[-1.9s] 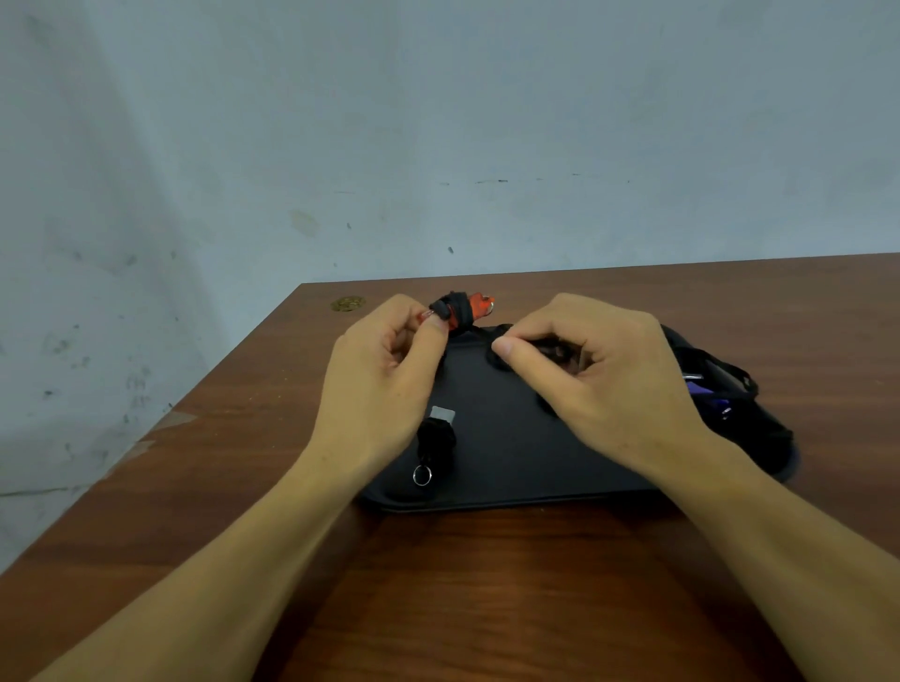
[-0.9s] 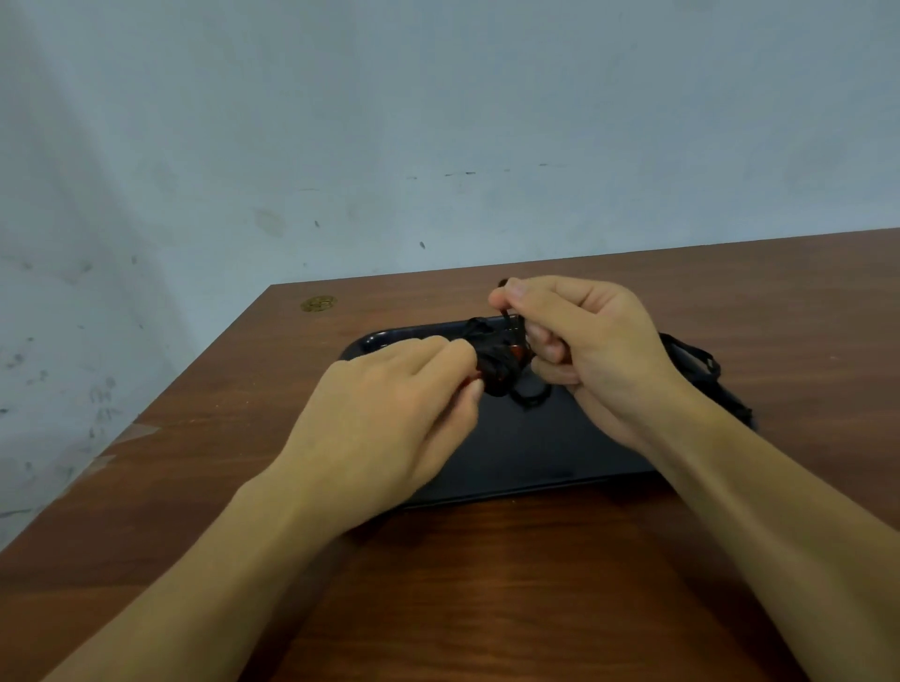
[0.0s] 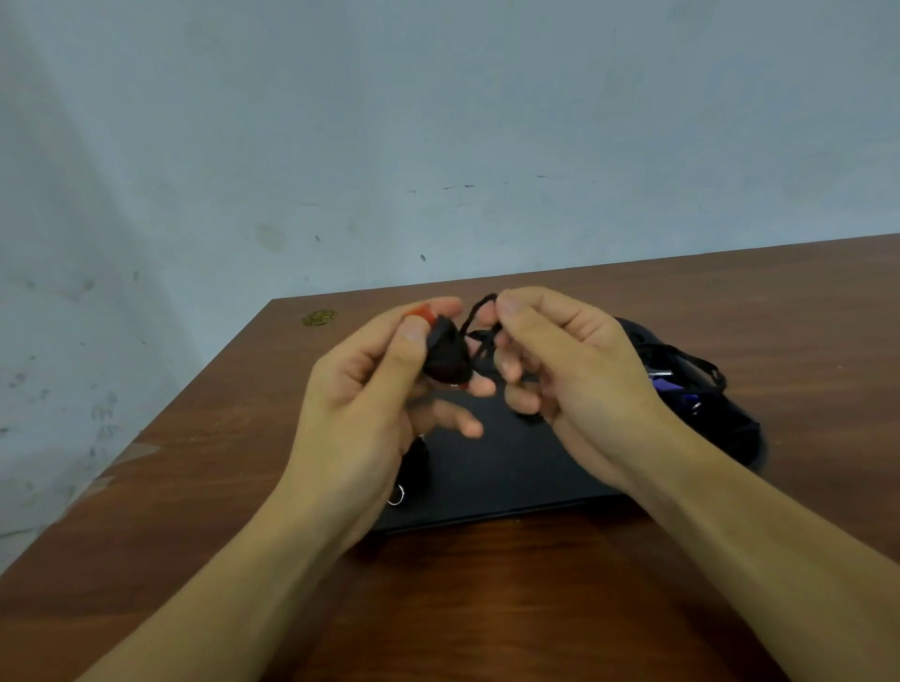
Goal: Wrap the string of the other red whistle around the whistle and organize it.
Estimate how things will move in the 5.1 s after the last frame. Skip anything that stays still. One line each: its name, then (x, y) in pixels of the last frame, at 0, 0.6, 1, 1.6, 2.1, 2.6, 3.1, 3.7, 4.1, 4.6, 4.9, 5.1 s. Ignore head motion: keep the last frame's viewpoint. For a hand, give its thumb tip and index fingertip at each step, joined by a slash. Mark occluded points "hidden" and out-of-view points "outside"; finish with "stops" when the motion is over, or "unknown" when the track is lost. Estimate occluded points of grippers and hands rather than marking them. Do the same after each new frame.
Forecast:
red whistle with black string: (444, 345) (395, 333) (388, 316) (405, 296) (420, 335) (444, 329) (463, 346) (461, 360) (476, 370) (469, 381) (461, 384) (458, 382)
left hand: (423, 322)/(463, 310) (364, 316)/(404, 307) (355, 292)/(400, 279) (378, 301)/(394, 297) (408, 335)/(416, 330) (422, 323)/(452, 314) (469, 356)/(451, 298) (482, 381)/(479, 325) (474, 376)/(477, 338) (469, 386)/(465, 366) (461, 372)/(456, 358) (459, 367)/(467, 349)
right hand: (505, 310)/(482, 330) (374, 461)/(378, 460) (440, 361)/(452, 408) (407, 379)/(420, 421) (407, 397)/(414, 427) (496, 289)/(452, 306) (487, 323)/(453, 310) (481, 337)/(457, 341) (491, 338)/(467, 344) (486, 347)/(470, 356) (470, 346)/(463, 346) (475, 332)/(471, 343)

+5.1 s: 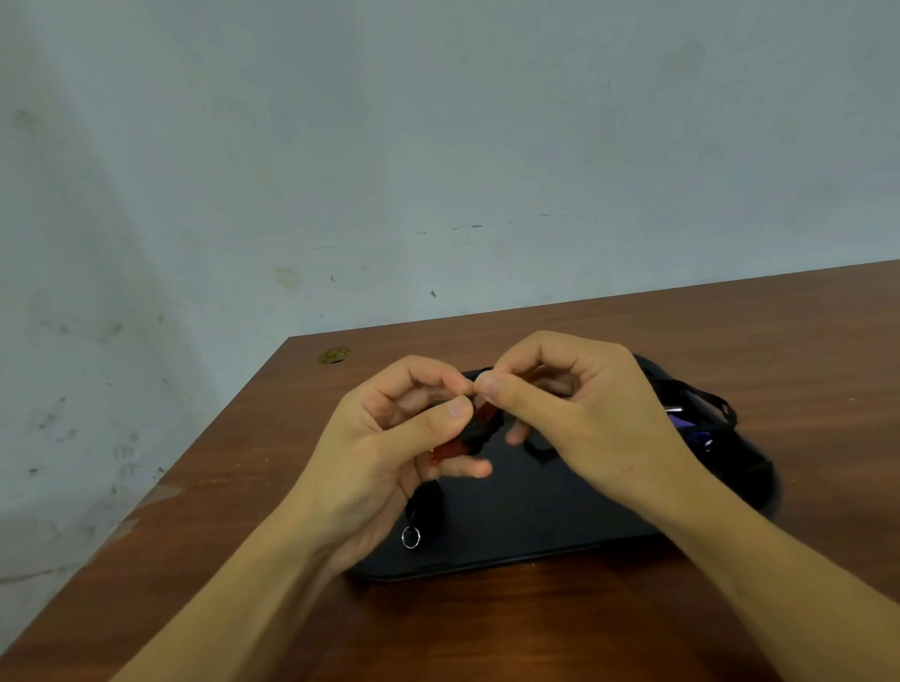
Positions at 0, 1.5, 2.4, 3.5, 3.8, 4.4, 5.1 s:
red whistle with black string: (471, 430) (443, 405) (426, 408) (425, 411) (429, 405) (429, 392) (454, 401)
left hand: (471, 415)/(478, 397) (439, 366)/(438, 374) (432, 365)/(452, 393) (427, 380)/(431, 411) (429, 397)/(420, 387) (448, 389)/(452, 386) (469, 407)/(461, 417)
right hand: (486, 382)/(482, 391) (474, 394)/(453, 371) (444, 384)/(436, 375) (427, 404)/(454, 403) (436, 394)/(452, 394) (461, 390)/(453, 386) (496, 360)/(470, 339)

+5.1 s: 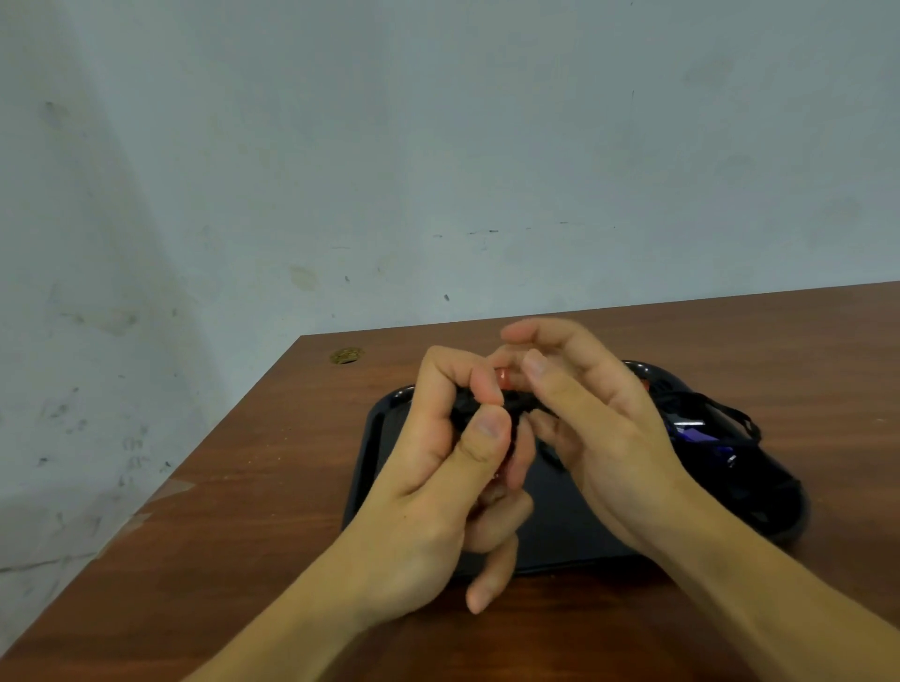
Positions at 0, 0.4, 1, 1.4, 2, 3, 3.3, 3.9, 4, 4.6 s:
red whistle with black string: (489, 406) (486, 407) (509, 417) (508, 411) (464, 393) (504, 413) (484, 406) (487, 388) (483, 387) (491, 385)
left hand: (504, 413)/(496, 423) (516, 435)/(482, 316) (531, 441)/(531, 350) (522, 437)/(512, 348) (479, 397)/(456, 348) (508, 441)/(524, 364) (495, 442)/(502, 375) (492, 400)/(495, 371) (483, 396)/(483, 366) (487, 399)/(493, 375)
right hand: (527, 366)/(500, 344) (552, 358)/(480, 354) (509, 372)/(502, 392) (489, 351)/(496, 398) (478, 277)/(511, 320) (485, 357)/(504, 398) (500, 394)/(481, 392) (521, 391)/(497, 363) (521, 398)/(492, 366) (513, 405)/(513, 369)

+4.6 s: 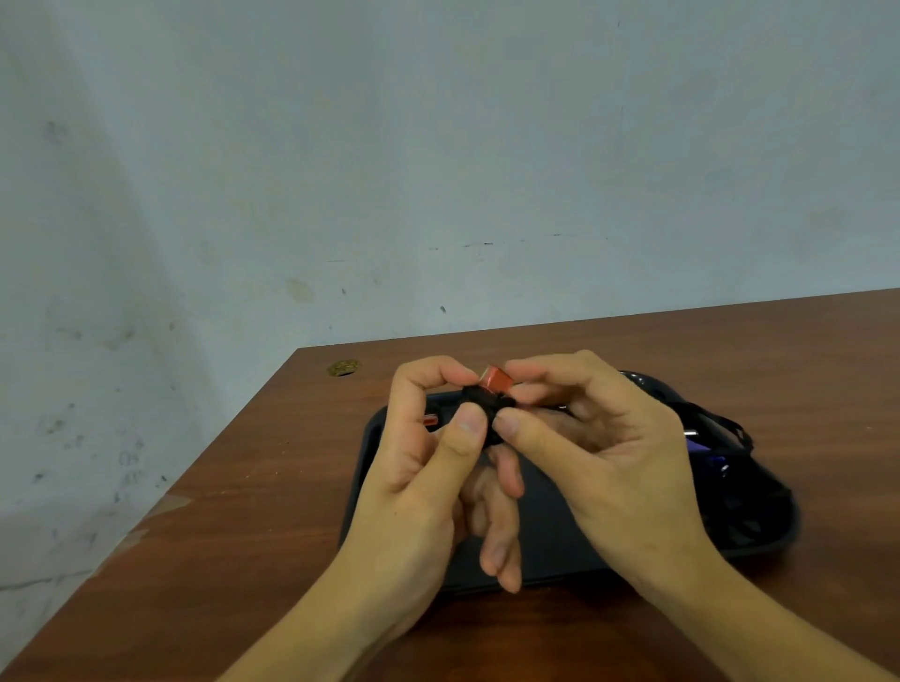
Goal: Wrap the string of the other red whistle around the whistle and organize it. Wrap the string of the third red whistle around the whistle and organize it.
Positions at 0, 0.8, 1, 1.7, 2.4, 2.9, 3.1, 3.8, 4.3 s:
red whistle with black string: (484, 401) (475, 397) (474, 390) (486, 392) (490, 415) (486, 418) (489, 420) (486, 355) (435, 322)
left hand: (481, 414)/(486, 390) (481, 417)/(470, 393) (474, 401)/(465, 384) (484, 405)/(474, 383) (428, 408)/(434, 402) (440, 405)/(442, 407) (444, 405)/(449, 403) (468, 354)/(494, 359) (436, 324)/(452, 322)
right hand: (507, 420)/(506, 384) (511, 404)/(498, 400) (523, 398)/(494, 383) (493, 380)/(478, 369) (504, 414)/(487, 398) (530, 399)/(495, 372) (504, 433)/(479, 390) (493, 318)/(476, 316) (550, 278)/(546, 287)

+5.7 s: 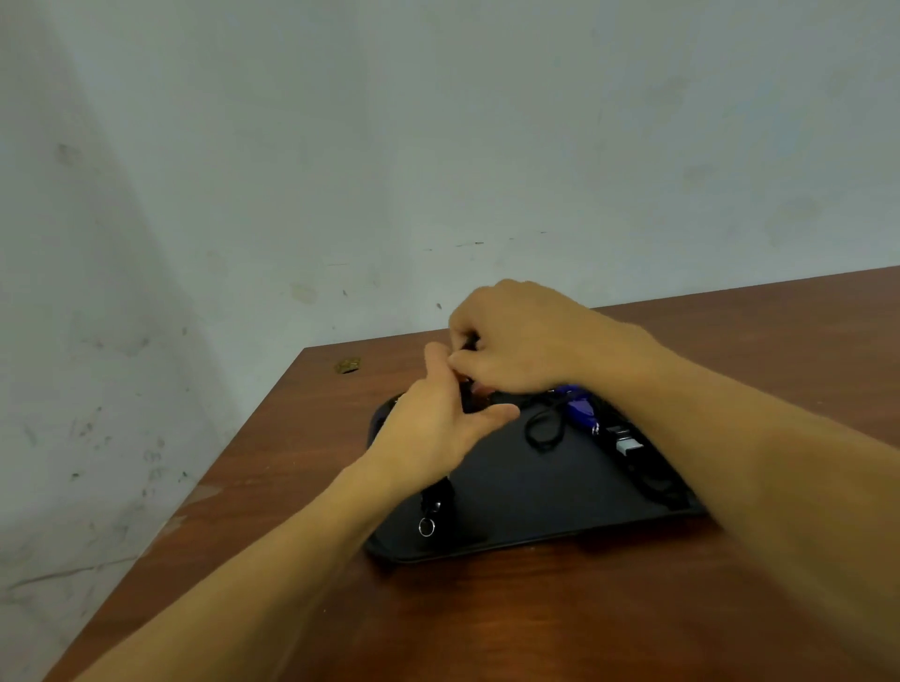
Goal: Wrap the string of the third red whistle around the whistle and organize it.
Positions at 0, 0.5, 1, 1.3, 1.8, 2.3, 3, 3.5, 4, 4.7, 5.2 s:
red whistle with black string: (477, 392) (456, 364) (447, 344) (450, 333) (496, 386) (470, 393) (443, 326) (433, 312) (431, 306) (429, 301) (437, 314)
left hand: (513, 408)/(464, 373) (490, 394)/(478, 390) (449, 356)/(463, 370) (455, 339)/(473, 367) (499, 411)/(512, 360) (481, 408)/(463, 390) (449, 343)/(460, 308) (434, 325)/(448, 305) (429, 314)/(437, 300) (438, 309)/(426, 294) (443, 321)/(448, 280)
right hand: (457, 354)/(478, 364) (468, 349)/(468, 350) (471, 360)/(458, 339) (491, 369)/(479, 361) (504, 385)/(501, 415) (467, 355)/(484, 375) (481, 319)/(452, 297) (465, 301)/(455, 281) (456, 290)/(451, 284) (457, 306)/(446, 286) (465, 327)/(455, 304)

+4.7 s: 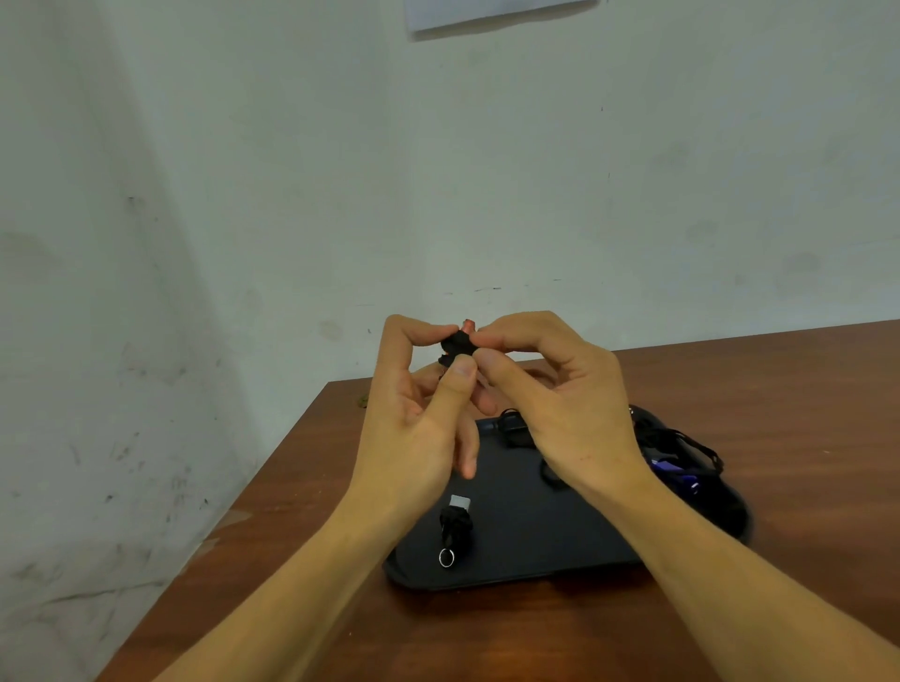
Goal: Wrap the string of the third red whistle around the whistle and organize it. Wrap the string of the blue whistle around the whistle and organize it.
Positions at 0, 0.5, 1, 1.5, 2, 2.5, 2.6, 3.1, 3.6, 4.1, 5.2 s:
red whistle with black string: (458, 349) (465, 360) (480, 384) (509, 429) (496, 449) (496, 449) (496, 449) (496, 449) (496, 449) (496, 449) hidden
blue whistle with black string: hidden hidden hidden hidden hidden hidden hidden (587, 427) (604, 416) (586, 399) (532, 423)
left hand: (467, 356)/(456, 343) (471, 366)/(475, 331) (485, 395)/(473, 362) (480, 439)/(480, 384) (440, 433)/(444, 412) (437, 434)/(444, 418) (440, 432)/(448, 417) (543, 358)/(538, 353) (611, 326)/(611, 340) (635, 306)/(657, 323) (561, 437)/(538, 435)
right hand: (482, 353)/(475, 337) (488, 371)/(481, 352) (506, 353)/(489, 342) (506, 434)/(505, 420) (498, 431)/(495, 411) (567, 438)/(565, 443) (568, 428)/(566, 438) (559, 294)/(555, 310) (600, 246)/(585, 253) (596, 254)/(595, 313) (537, 413)/(526, 450)

